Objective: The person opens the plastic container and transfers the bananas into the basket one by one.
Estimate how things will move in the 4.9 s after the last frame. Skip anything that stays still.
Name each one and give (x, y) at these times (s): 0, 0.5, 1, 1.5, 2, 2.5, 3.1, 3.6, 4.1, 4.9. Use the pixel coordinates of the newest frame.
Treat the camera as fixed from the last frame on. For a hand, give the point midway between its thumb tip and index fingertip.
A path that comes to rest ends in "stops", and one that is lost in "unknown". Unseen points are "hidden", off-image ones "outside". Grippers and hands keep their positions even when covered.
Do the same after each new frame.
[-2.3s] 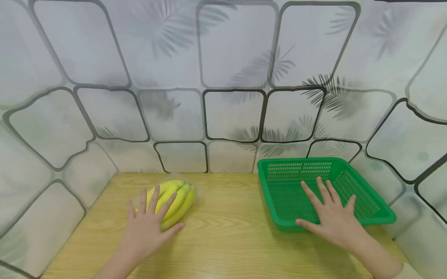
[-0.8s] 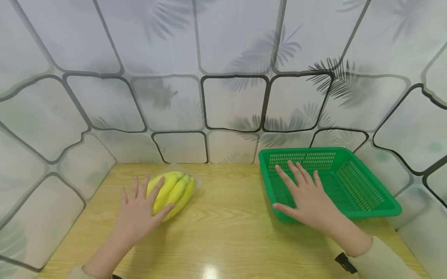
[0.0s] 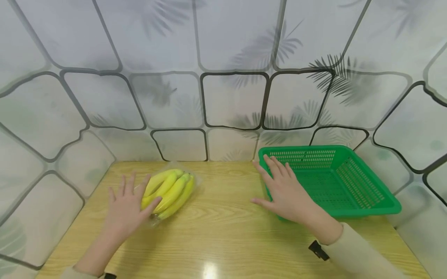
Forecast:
clear plastic container of bananas: (166, 192) (166, 192) (166, 192) (166, 192) (166, 192) (166, 192) (166, 192) (168, 192) (173, 193) (181, 193)
left hand: (157, 186) (151, 184) (144, 187) (141, 189) (142, 193) (146, 194) (148, 194) (149, 193) (154, 193) (162, 190)
right hand: (252, 179) (237, 179) (220, 181) (203, 178) (197, 174) (198, 175) (192, 180) (193, 180) (198, 182) (208, 187)

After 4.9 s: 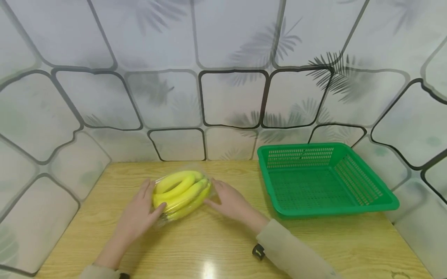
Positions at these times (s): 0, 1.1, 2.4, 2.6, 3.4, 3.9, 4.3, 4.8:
clear plastic container of bananas: (180, 195) (196, 197) (216, 206) (219, 207) stops
left hand: (160, 192) (173, 190) (197, 200) (200, 202) (209, 208) (225, 217) (235, 224) (248, 230)
right hand: (208, 188) (223, 199) (248, 217) (251, 220) (261, 227) (265, 226) stops

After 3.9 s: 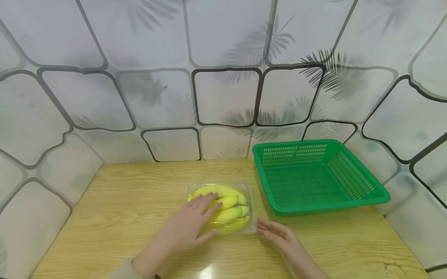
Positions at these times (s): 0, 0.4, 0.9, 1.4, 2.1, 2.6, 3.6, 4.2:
left hand: (222, 217) (232, 223) (245, 228) (251, 229) (253, 227) stops
right hand: (261, 223) (262, 225) (261, 227) (260, 226) (257, 225) (256, 228) stops

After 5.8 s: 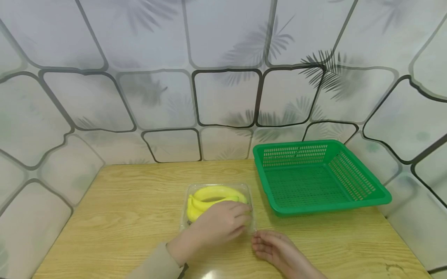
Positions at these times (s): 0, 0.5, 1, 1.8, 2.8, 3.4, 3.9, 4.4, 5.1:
left hand: (249, 223) (237, 220) (219, 213) (198, 211) (188, 219) (188, 221) stops
right hand: (256, 235) (254, 240) (247, 238) (225, 238) (200, 244) (196, 243) (196, 242) (194, 239) (190, 237)

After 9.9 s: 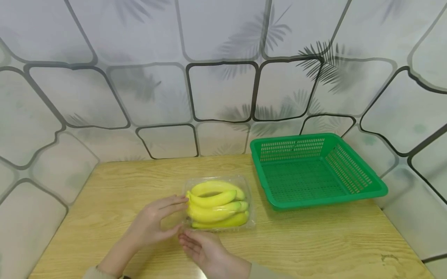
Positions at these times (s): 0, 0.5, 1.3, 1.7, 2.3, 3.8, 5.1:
left hand: (185, 214) (183, 201) (181, 171) (182, 159) (185, 147) (181, 165) (179, 183)

